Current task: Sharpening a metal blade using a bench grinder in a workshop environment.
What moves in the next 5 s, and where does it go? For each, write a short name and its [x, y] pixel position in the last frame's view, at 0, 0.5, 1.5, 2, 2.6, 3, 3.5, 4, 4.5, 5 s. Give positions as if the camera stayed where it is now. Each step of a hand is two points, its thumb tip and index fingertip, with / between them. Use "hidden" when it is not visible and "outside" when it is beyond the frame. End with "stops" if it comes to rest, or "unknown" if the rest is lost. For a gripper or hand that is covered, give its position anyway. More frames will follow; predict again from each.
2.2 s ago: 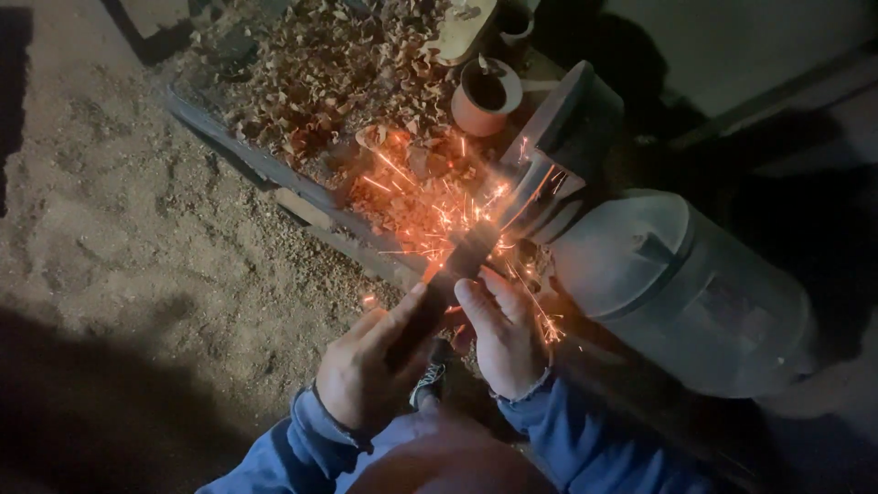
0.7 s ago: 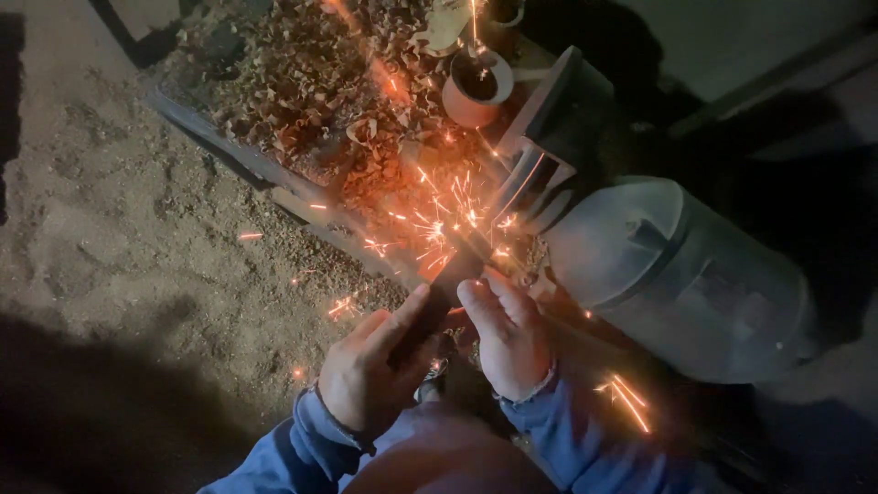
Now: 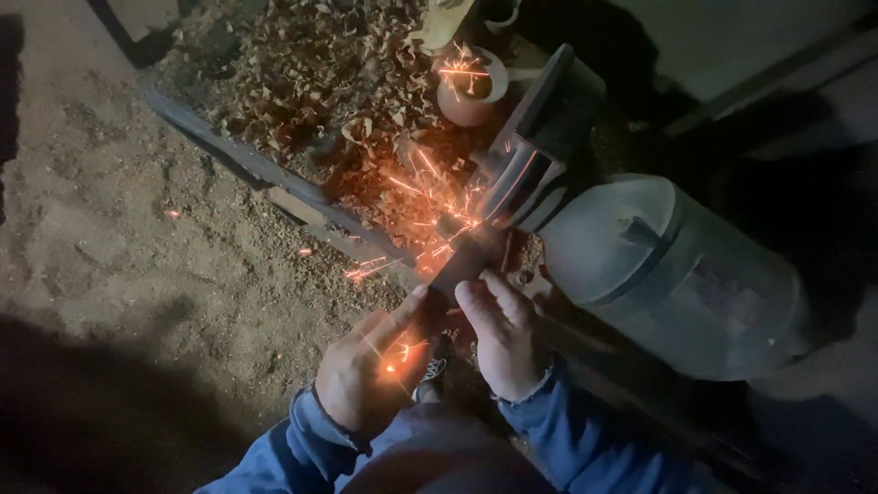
flat dark metal blade: [442, 296] [436, 338] [309, 447] [291, 454] [320, 441] [375, 425] [427, 317] [443, 297] stops
left hand: [426, 346]/[422, 293] [416, 386]/[413, 327] [299, 468]/[349, 446] [291, 458]/[337, 426] [311, 460]/[363, 428] [317, 475]/[367, 416] [422, 368]/[406, 310] [435, 349]/[421, 296] [433, 348]/[422, 290] [431, 339]/[430, 297]
right hand: [464, 286]/[462, 294] [453, 335]/[461, 360] [306, 450]/[323, 428] [270, 467]/[284, 436] [314, 447]/[325, 418] [399, 414]/[403, 400] [472, 291]/[487, 277] [478, 285]/[487, 276] [478, 279]/[487, 272] [473, 280]/[471, 282]

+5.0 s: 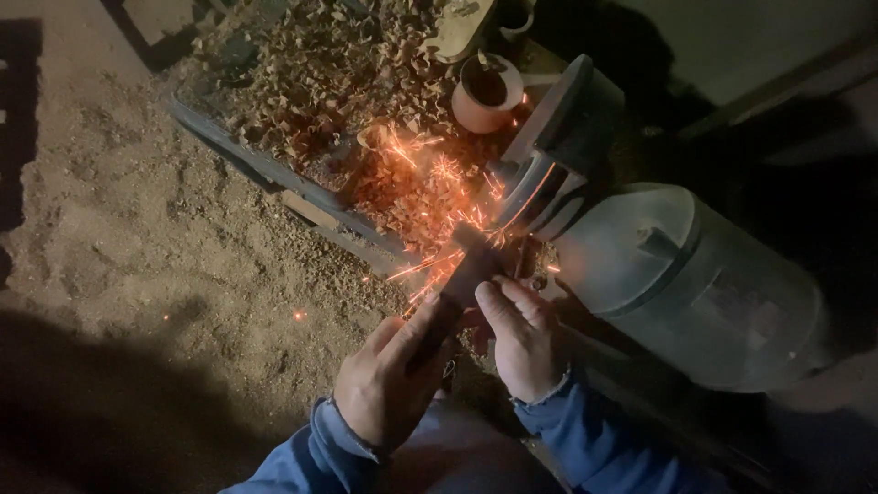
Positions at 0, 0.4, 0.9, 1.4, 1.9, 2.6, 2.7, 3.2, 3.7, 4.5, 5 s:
left hand: [443, 347]/[443, 306] [443, 348]/[430, 295] [439, 347]/[427, 295] [440, 346]/[428, 294] [440, 347]/[424, 294] [438, 344]/[435, 301] stops
right hand: [485, 288]/[482, 289] [481, 278]/[500, 321] [479, 283]/[474, 276] [480, 284]/[480, 275] [477, 281]/[473, 281] [485, 288]/[487, 277] [484, 287]/[483, 274] [490, 297]/[494, 286] [484, 289]/[478, 326] [488, 295]/[495, 284] [481, 284]/[472, 289]

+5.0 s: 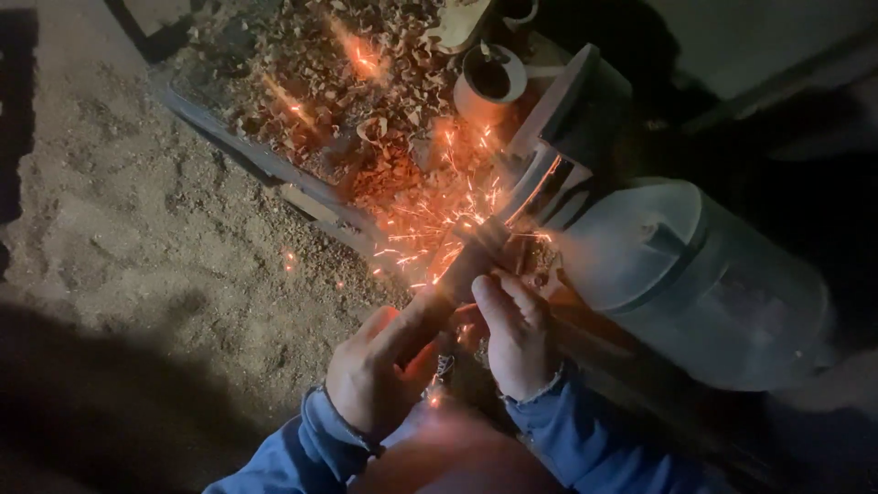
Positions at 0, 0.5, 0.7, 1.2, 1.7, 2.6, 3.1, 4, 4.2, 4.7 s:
flat dark metal blade: [447, 295] [442, 290] [443, 290] [442, 289] [449, 297] [444, 367] [336, 455] [282, 453] [304, 431] [402, 342]
left hand: [436, 344]/[439, 299] [435, 333]/[425, 284] [431, 336]/[421, 288] [434, 339]/[424, 291] [437, 342]/[433, 296] [423, 396]/[429, 356] [371, 384]/[390, 342] [319, 382]/[340, 349] [335, 379]/[354, 349] [395, 390]/[376, 324]
right hand: [482, 281]/[472, 286] [475, 275]/[469, 291] [477, 279]/[481, 267] [476, 280]/[484, 269] [483, 286]/[481, 290] [475, 363]/[472, 387] [312, 479]/[273, 469] [237, 461]/[200, 465] [289, 435]/[239, 435] [433, 330]/[449, 355]

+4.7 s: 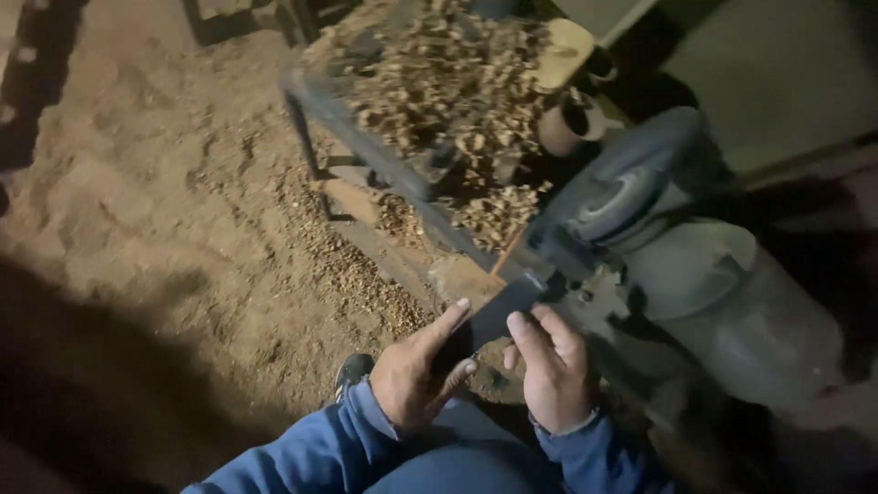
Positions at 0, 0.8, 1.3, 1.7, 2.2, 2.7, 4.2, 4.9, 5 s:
flat dark metal blade: [483, 324] [539, 287] [539, 286] [541, 283] [541, 278] [533, 278] [545, 285] stops
left hand: [471, 366]/[461, 305] [535, 325]/[536, 275] [519, 333]/[532, 274] [534, 323]/[542, 270] [534, 310]/[551, 270] [528, 315]/[529, 269] [528, 327]/[551, 284] [538, 325]/[547, 274] [531, 324]/[546, 277]
right hand: [515, 317]/[523, 341] [565, 286]/[558, 284] [563, 285]/[555, 279] [562, 283]/[548, 283] [557, 279]/[545, 285] [558, 282]/[546, 280] [566, 286]/[552, 306] [565, 289]/[558, 286] [567, 284]/[550, 297]

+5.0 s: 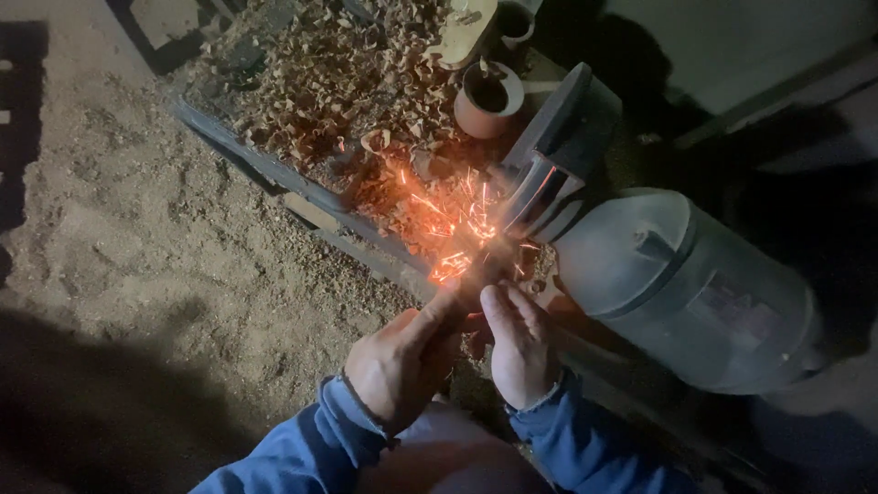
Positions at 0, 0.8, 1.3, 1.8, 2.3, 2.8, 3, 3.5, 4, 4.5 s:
flat dark metal blade: [465, 291] [456, 285] [452, 281] [454, 283] [461, 289] [464, 292] [464, 292] [461, 289] [453, 283] [451, 278]
left hand: [454, 339]/[461, 287] [449, 331]/[446, 277] [446, 328]/[433, 276] [442, 333]/[441, 280] [454, 335]/[460, 281] [458, 337]/[463, 286] [458, 338]/[462, 286] [451, 334]/[459, 282] [447, 340]/[438, 275] [442, 323]/[436, 273]
right hand: [490, 289]/[480, 303] [477, 281]/[465, 306] [474, 276]/[466, 283] [478, 285]/[471, 289] [487, 291]/[483, 319] [491, 292]/[493, 286] [493, 292]/[483, 291] [484, 288]/[474, 313] [480, 279]/[465, 291] [473, 276]/[455, 295]

